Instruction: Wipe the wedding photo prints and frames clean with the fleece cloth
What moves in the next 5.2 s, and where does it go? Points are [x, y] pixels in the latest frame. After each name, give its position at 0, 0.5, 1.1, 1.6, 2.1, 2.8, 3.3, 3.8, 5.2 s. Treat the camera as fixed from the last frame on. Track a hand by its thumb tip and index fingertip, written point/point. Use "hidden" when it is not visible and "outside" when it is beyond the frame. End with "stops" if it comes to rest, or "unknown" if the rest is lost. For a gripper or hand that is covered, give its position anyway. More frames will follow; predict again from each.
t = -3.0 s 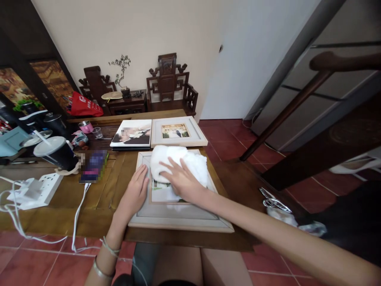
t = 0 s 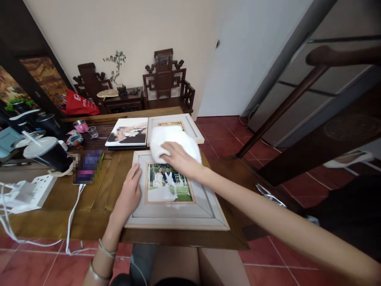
white fleece cloth: [175, 146] [201, 149] [213, 190] [206, 174] [191, 172] [188, 194] [174, 166] [167, 165] [178, 205]
right hand: [171, 158]/[162, 157] [195, 160]/[182, 165] [226, 215]/[199, 215] [202, 193]/[186, 191] [195, 191]/[171, 186] [189, 217]/[168, 216] [170, 186]/[154, 183] [159, 183]/[144, 176] [167, 241]/[155, 237]

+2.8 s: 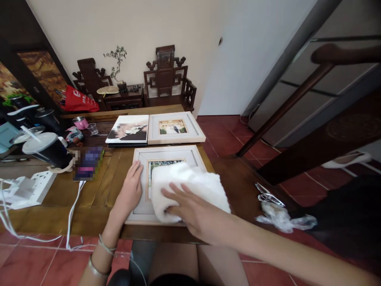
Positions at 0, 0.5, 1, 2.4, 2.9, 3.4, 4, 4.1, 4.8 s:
white fleece cloth: [189, 191] [175, 164] [168, 163] [179, 202] [220, 177] [153, 150] [212, 161] [218, 181] [191, 154]
left hand: [139, 177]/[145, 165] [139, 177]/[147, 166] [142, 176]/[143, 158] [141, 177]/[148, 168] [145, 179]/[150, 169] [146, 179]/[152, 173] [147, 179]/[149, 169] stops
right hand: [190, 214]/[168, 213] [170, 183]/[154, 180] [159, 180]/[145, 174] [167, 237]/[155, 234] [226, 201]/[205, 200] [150, 164]/[138, 165] [214, 180]/[194, 180] [222, 209]/[199, 207] [194, 170]/[174, 166]

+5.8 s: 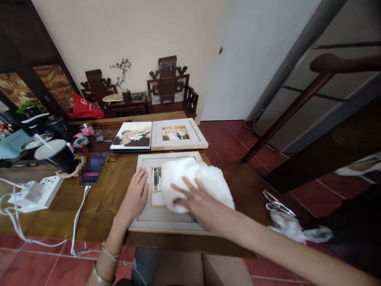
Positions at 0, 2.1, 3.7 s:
white fleece cloth: [195, 185] [205, 211] [181, 209]
left hand: [148, 184]/[149, 171] [149, 184]/[151, 174] [141, 179]/[144, 168]
right hand: [200, 210]/[174, 205] [210, 239]/[183, 243] [177, 240]/[162, 236]

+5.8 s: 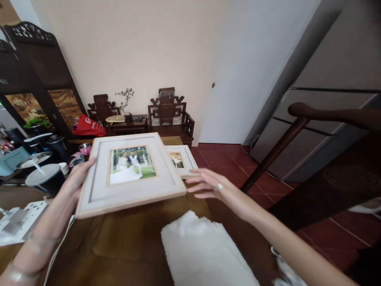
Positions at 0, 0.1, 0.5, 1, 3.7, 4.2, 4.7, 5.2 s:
white fleece cloth: [204, 254] [204, 254] [204, 254] [204, 254] [311, 274] outside [293, 245] [204, 229]
framed garden wedding photo: [132, 165] [145, 160] [172, 152] [174, 158] stops
close-up bride and groom photo print: [129, 160] [129, 160] [129, 160] [129, 160] [140, 244] [160, 238] [169, 227] [172, 230]
left hand: [101, 155]/[107, 162] [116, 149]/[119, 158] [154, 149]/[150, 151] [154, 153]/[151, 154] [120, 207]/[111, 216] [146, 203]/[137, 208] [159, 193]/[155, 194] [146, 235]/[143, 208]
right hand: [203, 188]/[191, 192] [192, 163]/[185, 166] [196, 157]/[197, 159] [194, 160]/[198, 163] [307, 283]/[321, 254] outside/[344, 269] [285, 263]/[290, 239] [210, 266]/[190, 261]

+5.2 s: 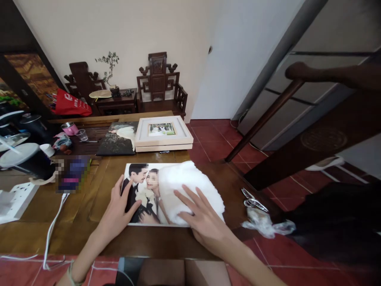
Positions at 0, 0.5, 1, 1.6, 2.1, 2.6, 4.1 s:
white fleece cloth: [190, 192] [179, 173] [178, 195] [155, 168] [191, 173] [158, 171] [182, 181]
left hand: [138, 202]/[134, 180] [136, 192]/[139, 178] [137, 194]/[140, 178] [139, 195]/[142, 183] [139, 197]/[141, 182] [139, 198]/[141, 184] [132, 195]/[132, 179]
right hand: [194, 219]/[178, 217] [185, 192]/[167, 188] [188, 221]/[166, 214] [152, 184]/[140, 181] [193, 187]/[175, 180] [161, 184]/[147, 185] [191, 202]/[170, 199]

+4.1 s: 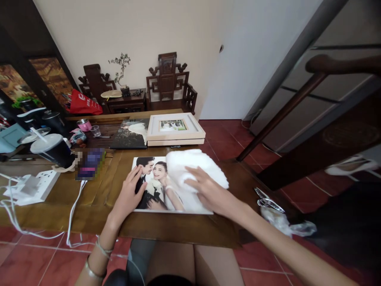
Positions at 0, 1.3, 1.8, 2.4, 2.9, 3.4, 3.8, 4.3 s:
white fleece cloth: [195, 171] [194, 179] [198, 188] [191, 158] [203, 209] [187, 169] [184, 192] [177, 187]
right hand: [205, 192]/[183, 188] [204, 199]/[182, 197] [203, 210]/[185, 211] [198, 173]/[179, 168] [209, 232]/[191, 236] [189, 187]/[171, 184] [187, 214]/[168, 212] [170, 212]/[160, 209]

